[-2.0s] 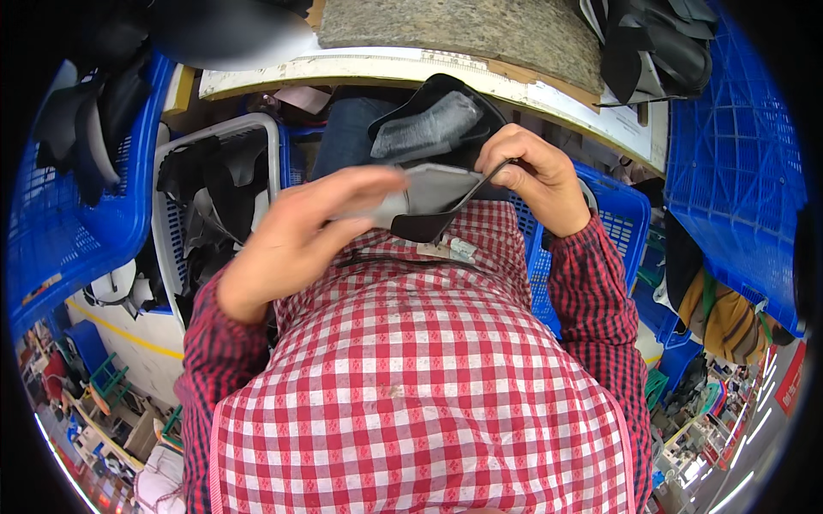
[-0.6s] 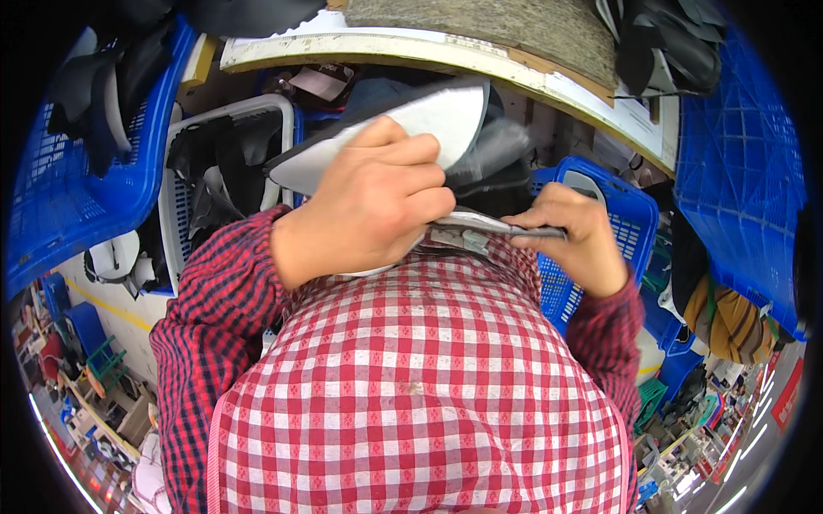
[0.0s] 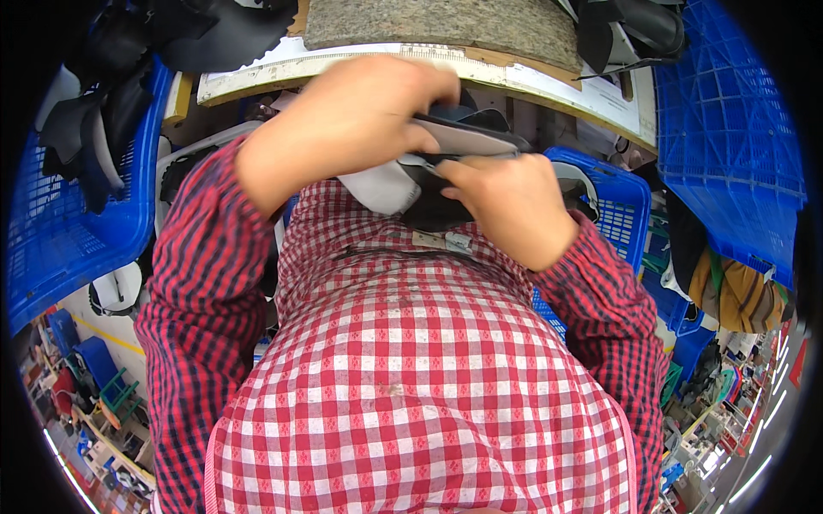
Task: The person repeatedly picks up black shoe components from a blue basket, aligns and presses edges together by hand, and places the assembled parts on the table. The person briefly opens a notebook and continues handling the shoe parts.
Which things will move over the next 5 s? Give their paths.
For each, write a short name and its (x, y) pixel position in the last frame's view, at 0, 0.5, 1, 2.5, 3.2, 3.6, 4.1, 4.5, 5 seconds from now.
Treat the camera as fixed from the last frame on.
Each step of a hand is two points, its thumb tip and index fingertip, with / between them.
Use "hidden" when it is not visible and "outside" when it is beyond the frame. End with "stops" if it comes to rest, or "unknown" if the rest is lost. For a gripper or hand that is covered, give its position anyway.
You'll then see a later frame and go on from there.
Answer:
black leather shoe upper: (437, 161) (421, 168) (417, 170) (422, 176) (422, 177) (399, 166) (411, 157) (418, 157) (420, 162)
left hand: (413, 134)/(438, 97) (396, 217)/(421, 196) (410, 164)/(418, 152) (412, 160)/(425, 153) (423, 169)/(421, 164) (376, 163)/(381, 161) (422, 131)/(435, 134) (410, 134)/(434, 120) (406, 136)/(434, 124)
right hand: (460, 192)/(452, 181) (443, 177)/(431, 167) (449, 182)/(437, 171) (451, 169)/(459, 144) (443, 173)/(450, 142) (449, 173)/(458, 136) (450, 154)/(466, 136) (448, 150)/(474, 128) (448, 153)/(471, 127)

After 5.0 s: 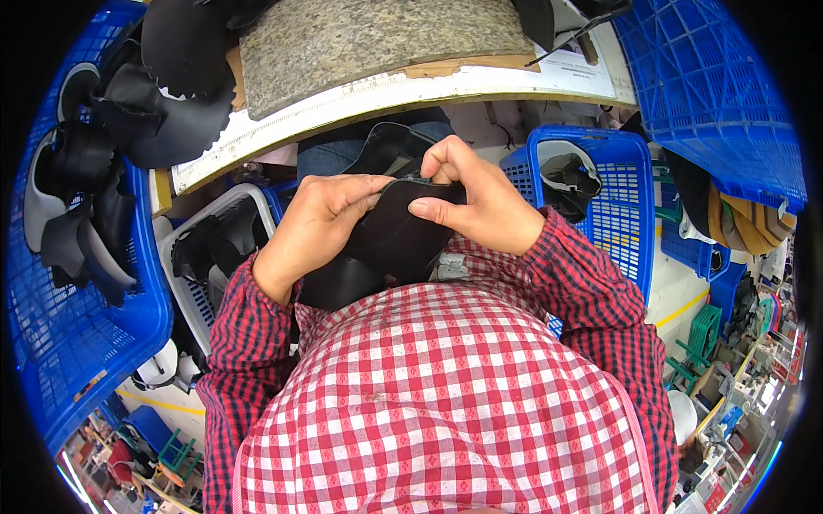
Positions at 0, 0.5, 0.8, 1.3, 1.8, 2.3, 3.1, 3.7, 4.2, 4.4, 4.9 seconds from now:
black leather shoe upper: (390, 225) (389, 225) (397, 220) (410, 215) (411, 214) (414, 213) (409, 213) (397, 215) (378, 221) (376, 221) (394, 219)
left hand: (370, 202)/(393, 181) (372, 199)/(391, 185) (390, 207)/(401, 195) (412, 224)/(411, 214) (407, 231)/(404, 221) (402, 222)/(397, 221) (399, 214)/(403, 202) (400, 190)/(408, 176) (409, 169)/(409, 178) (398, 175)/(403, 182) (415, 185)/(408, 174)
right hand: (414, 208)/(431, 173) (412, 208)/(430, 193) (423, 200)/(450, 191) (424, 205)/(427, 190) (430, 208)/(435, 187) (433, 202)/(436, 183) (430, 199)/(435, 188) (423, 196)/(432, 187) (410, 206)/(427, 191) (406, 201)/(425, 189) (428, 206)/(427, 188)

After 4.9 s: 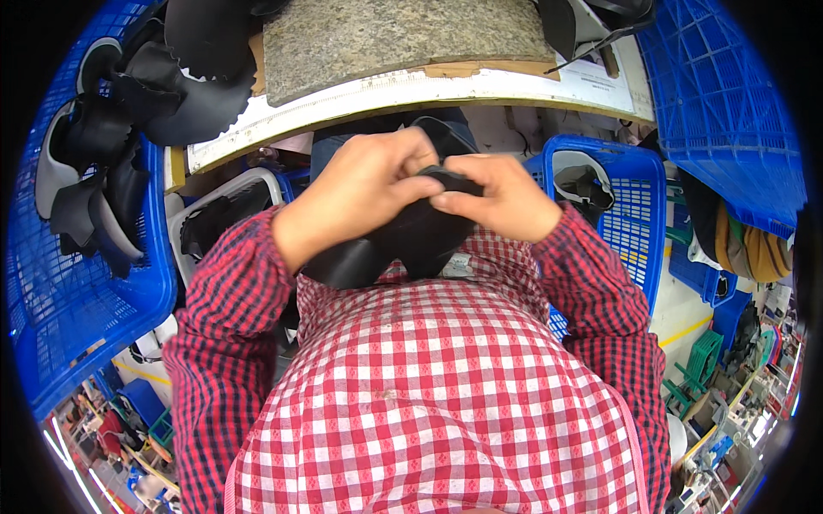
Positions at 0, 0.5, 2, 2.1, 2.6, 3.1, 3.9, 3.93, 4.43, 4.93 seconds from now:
black leather shoe upper: (405, 216) (421, 211) hidden hidden hidden hidden hidden hidden hidden hidden
black leather shoe upper: (607, 13) (607, 13) hidden hidden (299, 70) (306, 96) (269, 87) (249, 83) (319, 76) (338, 133)
left hand: (429, 184)/(424, 174) (401, 232)/(400, 221) unknown
right hand: (441, 206)/(441, 189) (466, 210)/(464, 199) unknown

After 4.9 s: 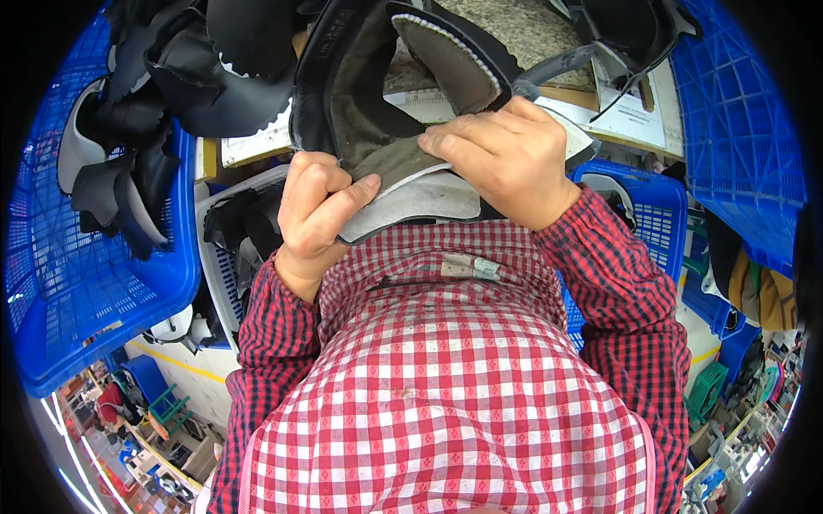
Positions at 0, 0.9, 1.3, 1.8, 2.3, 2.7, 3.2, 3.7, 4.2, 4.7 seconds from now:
black leather shoe upper: (411, 116) (406, 110) (405, 110) (422, 56) (412, 52) (411, 56) (448, 25) (439, 31) (446, 76) (456, 91)
left hand: (371, 216)/(373, 176) (372, 201)/(369, 178) (363, 199)/(363, 176) (373, 153)/(400, 88) (405, 94)/(403, 63) (359, 93)/(382, 67) (438, 252)/(463, 232) (411, 84)/(415, 61) (401, 97)/(428, 95) (426, 126)/(465, 123)
right hand: (451, 151)/(439, 144) (469, 194)/(443, 168) (463, 170)/(439, 159) (488, 81)/(478, 73) (484, 75)/(475, 71) (475, 74)/(468, 70) (502, 36)/(495, 37) (477, 41)/(473, 49) (489, 78)/(481, 82) (494, 96)/(488, 99)

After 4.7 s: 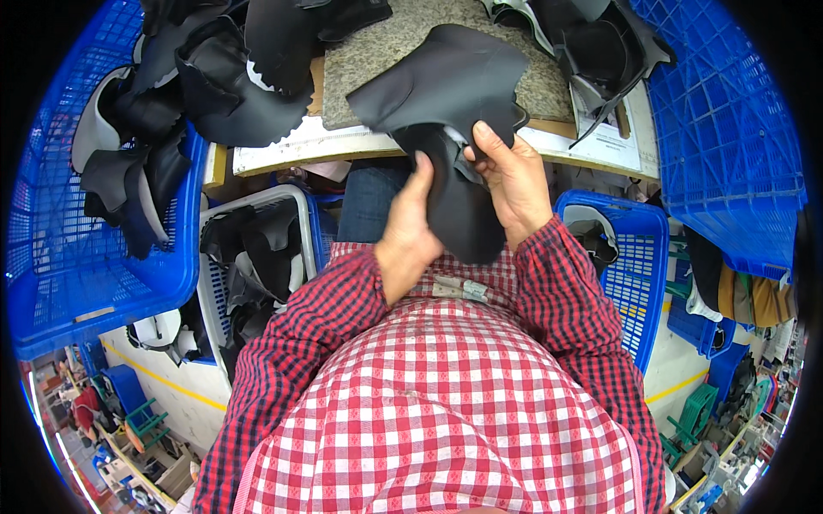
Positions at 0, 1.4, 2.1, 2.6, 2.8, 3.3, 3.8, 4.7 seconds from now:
black leather shoe upper: (447, 122) (454, 240) (437, 236) (444, 236) (438, 236) (438, 245) (434, 234) (439, 231)
small black leather patch: hidden (457, 193) (366, 79) (386, 104) stops
left hand: (420, 153)/(454, 153) (447, 203)/(443, 182) (359, 94)/(361, 83) (392, 226)/(381, 209) (408, 260)/(421, 253) (452, 228)/(439, 226) (406, 229)/(405, 243) (442, 251)/(450, 244)
right hand: (481, 126)/(476, 130) (460, 284)/(465, 280) (463, 287)/(457, 279) (459, 285)/(465, 281) (458, 285)/(465, 282) (447, 291)/(454, 286) (455, 283)/(452, 276) (456, 270)/(453, 263)

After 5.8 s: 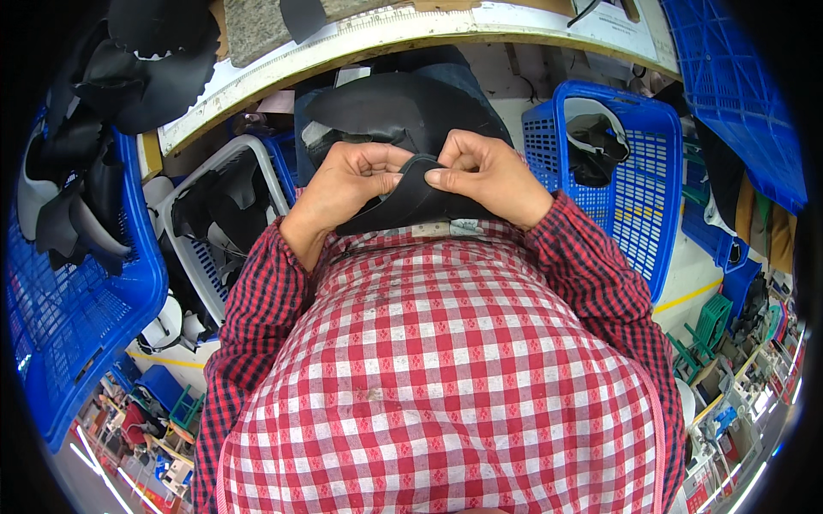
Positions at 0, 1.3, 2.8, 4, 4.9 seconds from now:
black leather shoe upper: (401, 152) (403, 153) (418, 177) (423, 185) (415, 132)
left hand: (402, 181)/(420, 165) (353, 146)/(347, 139) (386, 190)/(381, 151) (386, 173)/(367, 132) (376, 195)/(387, 184)
right hand: (428, 178)/(445, 177) (382, 168)/(389, 144) (436, 162)/(437, 154) (401, 182)/(405, 148) (431, 195)/(422, 190)

